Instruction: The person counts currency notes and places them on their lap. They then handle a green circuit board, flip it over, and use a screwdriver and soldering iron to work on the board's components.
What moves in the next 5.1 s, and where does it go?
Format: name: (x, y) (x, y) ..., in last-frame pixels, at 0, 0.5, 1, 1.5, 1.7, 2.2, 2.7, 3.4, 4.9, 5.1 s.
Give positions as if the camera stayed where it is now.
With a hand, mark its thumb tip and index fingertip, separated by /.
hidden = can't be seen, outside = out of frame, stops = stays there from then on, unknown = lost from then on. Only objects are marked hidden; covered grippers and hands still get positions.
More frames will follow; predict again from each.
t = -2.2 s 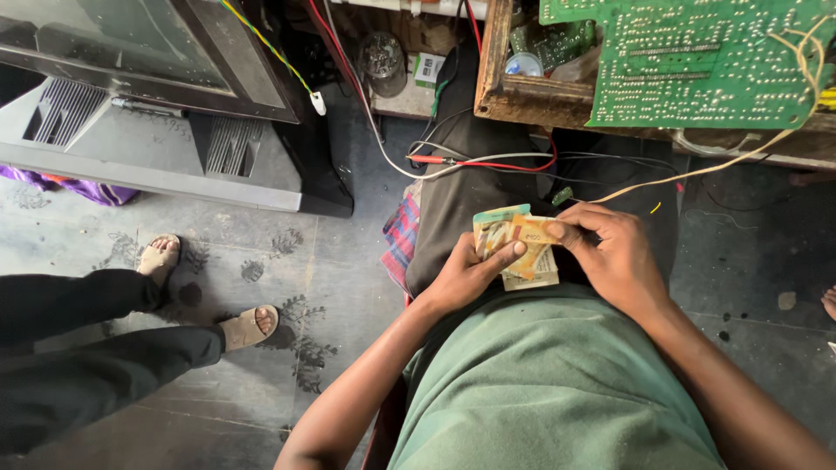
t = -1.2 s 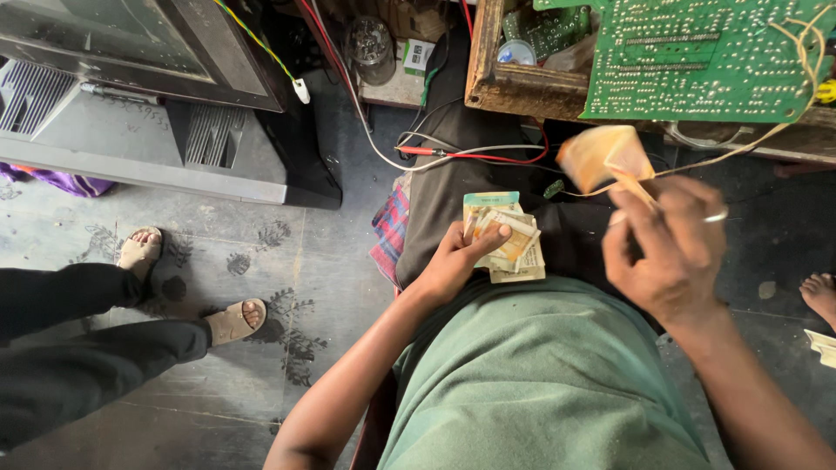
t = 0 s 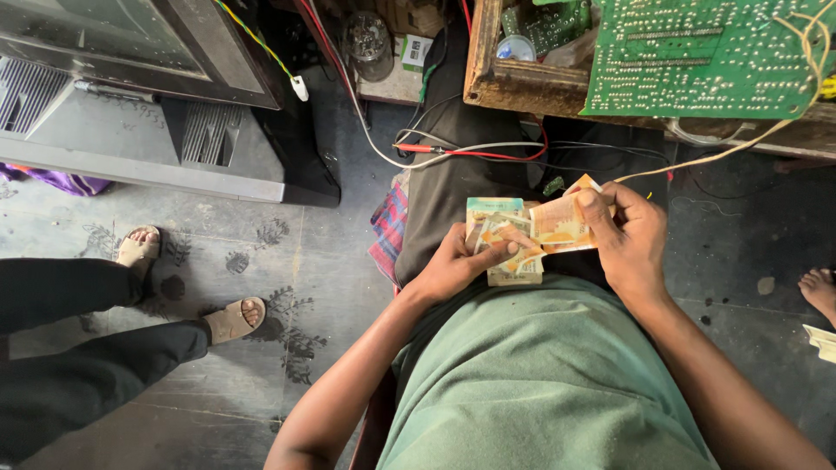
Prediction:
bundle of folded banknotes: (504, 242) (500, 245) (475, 201) (479, 231) (491, 237) (518, 251) (528, 235) (469, 232) hidden hidden
orange banknotes: (566, 219) (573, 211) (122, 336) (39, 445) hidden hidden hidden hidden hidden hidden
left hand: (513, 249)/(523, 240) (509, 247)/(519, 240) (398, 243)/(410, 230) (344, 244)/(363, 250) (480, 236)/(494, 237) (499, 235)/(527, 232) (494, 235)/(490, 178) (469, 241)/(478, 238) (444, 278)/(458, 262) (444, 278)/(458, 262)
right hand: (586, 195)/(585, 219) (626, 176)/(611, 185) (103, 233)/(161, 248) (77, 339)/(112, 299) (331, 271)/(337, 255) (530, 254)/(534, 234) (552, 234)/(547, 222) (473, 227)/(483, 215) (410, 289)/(422, 280) (415, 304)/(426, 297)

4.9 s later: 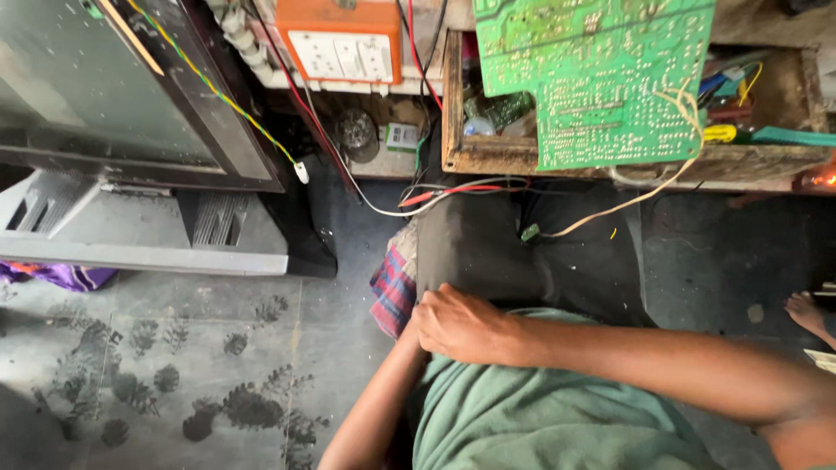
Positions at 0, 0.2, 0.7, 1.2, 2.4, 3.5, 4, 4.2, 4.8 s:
large green and tan circuit board: (594, 63) (594, 63) (594, 63) (594, 63) (594, 63) (617, 60) (609, 62) (638, 75) (598, 87)
left hand: (452, 324)/(464, 308) (452, 325)/(464, 308) (452, 330)/(462, 308) (443, 338)/(450, 307) (390, 305)/(398, 301) outside outside outside outside
right hand: (422, 340)/(433, 330) (428, 354)/(438, 346) (422, 347)/(435, 340) (509, 225)/(512, 170) (540, 171)/(569, 109) (786, 152)/(676, 173) (723, 180)/(670, 197) (740, 228)/(696, 180) (597, 214)/(671, 160)

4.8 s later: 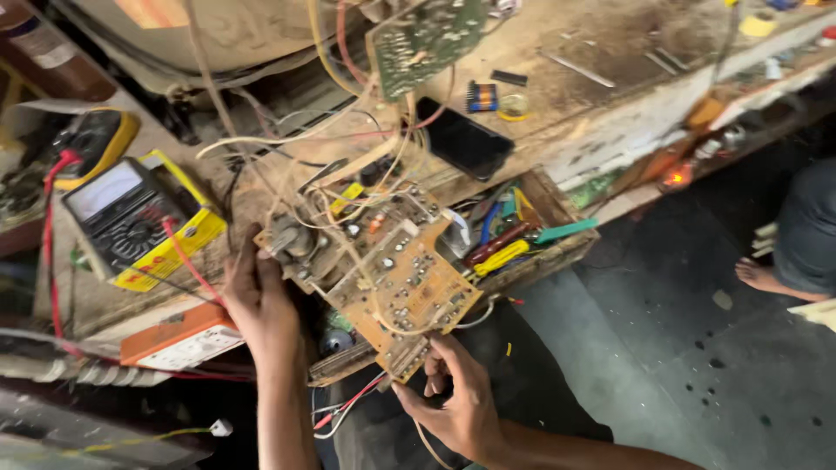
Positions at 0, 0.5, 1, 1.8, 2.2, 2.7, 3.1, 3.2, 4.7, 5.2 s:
large green and tan circuit board: (376, 268) (382, 254) (359, 248) stops
long black IC chip: (509, 78) (509, 78) (509, 78) (509, 78) (509, 78) (480, 101) (522, 85) (488, 189) (440, 374) (463, 422)
left hand: (269, 250)/(263, 223) (283, 261)/(264, 234) outside/(293, 458) (441, 426)/(449, 416) (395, 390)/(396, 388) (316, 374)/(313, 380) (419, 408)/(416, 395) (420, 376)/(412, 363) (455, 351)/(457, 351) (474, 384)/(478, 385)
right hand: (401, 386)/(425, 326) (400, 378)/(422, 325) (496, 338)/(500, 307) (642, 242)/(640, 231) (600, 76)/(605, 66) (509, 107)/(510, 85) (567, 103)/(563, 97) (549, 188)/(538, 181) (501, 340)/(484, 321) (517, 366)/(477, 366)

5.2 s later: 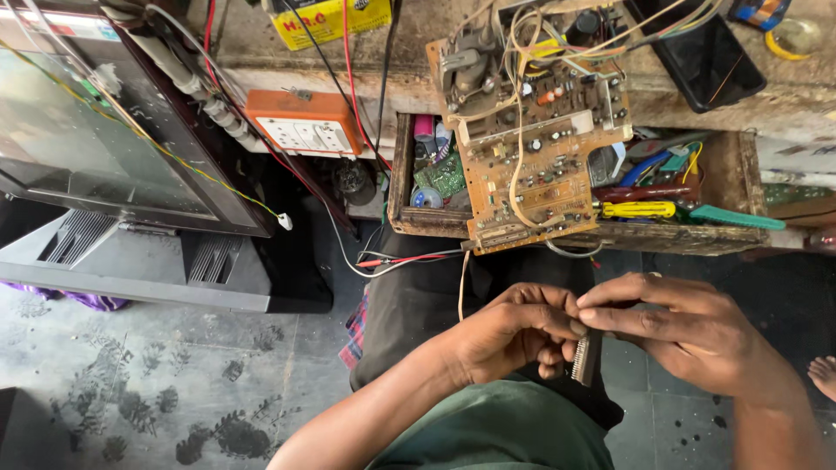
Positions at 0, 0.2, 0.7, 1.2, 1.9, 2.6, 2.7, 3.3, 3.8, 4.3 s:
large green and tan circuit board: (533, 131) (533, 131) (537, 126) (530, 126) (517, 139) (523, 135) (522, 134) (524, 133) (533, 132) (541, 124)
long black IC chip: (587, 355) (588, 330) (585, 176) (554, 183) (465, 234) (467, 232) (469, 231) (533, 205) (573, 199) (583, 188)
left hand: (570, 326)/(573, 329) (556, 313)/(562, 319) (495, 242)/(515, 204) (491, 244)/(507, 205) (478, 256)/(502, 194) (475, 248)/(492, 200) (475, 242)/(496, 199) (485, 234)/(518, 198) (521, 270)/(530, 200) (531, 250)/(534, 195)
right hand: (621, 333)/(590, 311) (620, 325)/(595, 295) (597, 208)/(589, 180) (578, 203)/(568, 176) (567, 205)/(563, 182) (567, 203)/(563, 178) (567, 204)/(564, 179) (564, 202)/(555, 179) (569, 206)/(567, 184) (573, 206)/(571, 182)

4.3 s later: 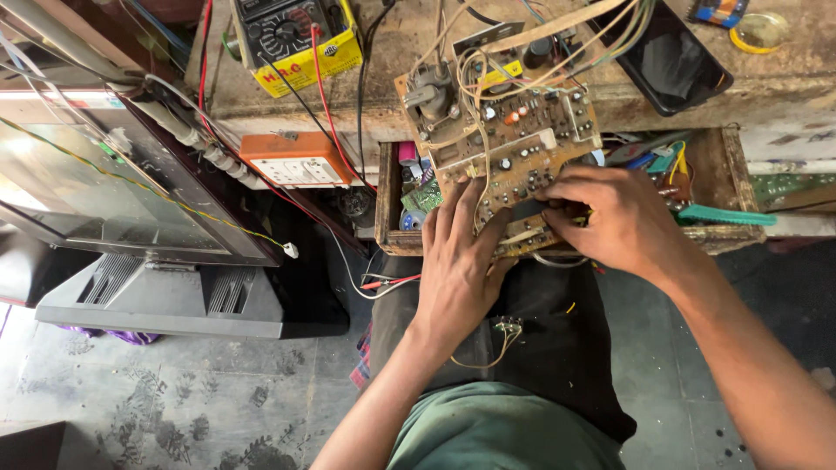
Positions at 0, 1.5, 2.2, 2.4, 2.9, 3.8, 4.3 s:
left hand: (509, 264)/(504, 211) (503, 249)/(507, 210) (497, 249)/(506, 208) (497, 251)/(505, 209) (504, 250)/(504, 210) (505, 254)/(505, 213) (506, 262)/(507, 214)
right hand: (547, 217)/(542, 194) (547, 227)/(531, 195) (543, 236)/(529, 198) (547, 233)/(530, 201) (565, 201)/(570, 171) (538, 204)/(563, 181) (530, 207)/(560, 174)

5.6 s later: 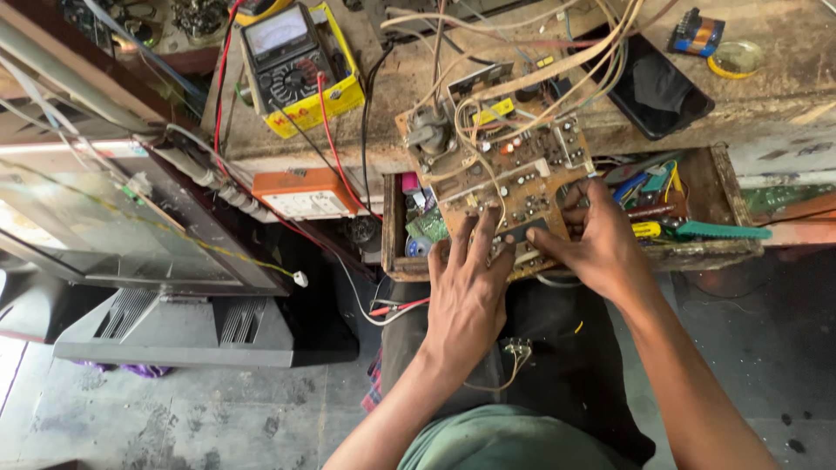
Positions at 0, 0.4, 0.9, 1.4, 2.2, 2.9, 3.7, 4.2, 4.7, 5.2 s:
large green and tan circuit board: (496, 172) (509, 178) (512, 186) (515, 181) (498, 189) (503, 148) (508, 139) (502, 147) stops
long black IC chip: (522, 232) (531, 235) (536, 240) (535, 239) (545, 239) hidden hidden hidden hidden hidden
left hand: (494, 286)/(508, 249) (508, 297)/(487, 234) (502, 307)/(451, 230) (392, 167)/(401, 122) (391, 139)/(392, 120) (474, 14)/outside (515, 300)/(505, 270) (494, 249)/(514, 237) (499, 244)/(517, 239) (499, 244)/(516, 243)
right hand: (533, 235)/(557, 193) (529, 239)/(558, 201) (539, 242)/(577, 202) (510, 304)/(498, 290) (530, 306)/(533, 294) (618, 231)/(598, 224) (618, 226)/(617, 203) (563, 236)/(639, 186) (529, 239)/(623, 189) (529, 239)/(623, 190)

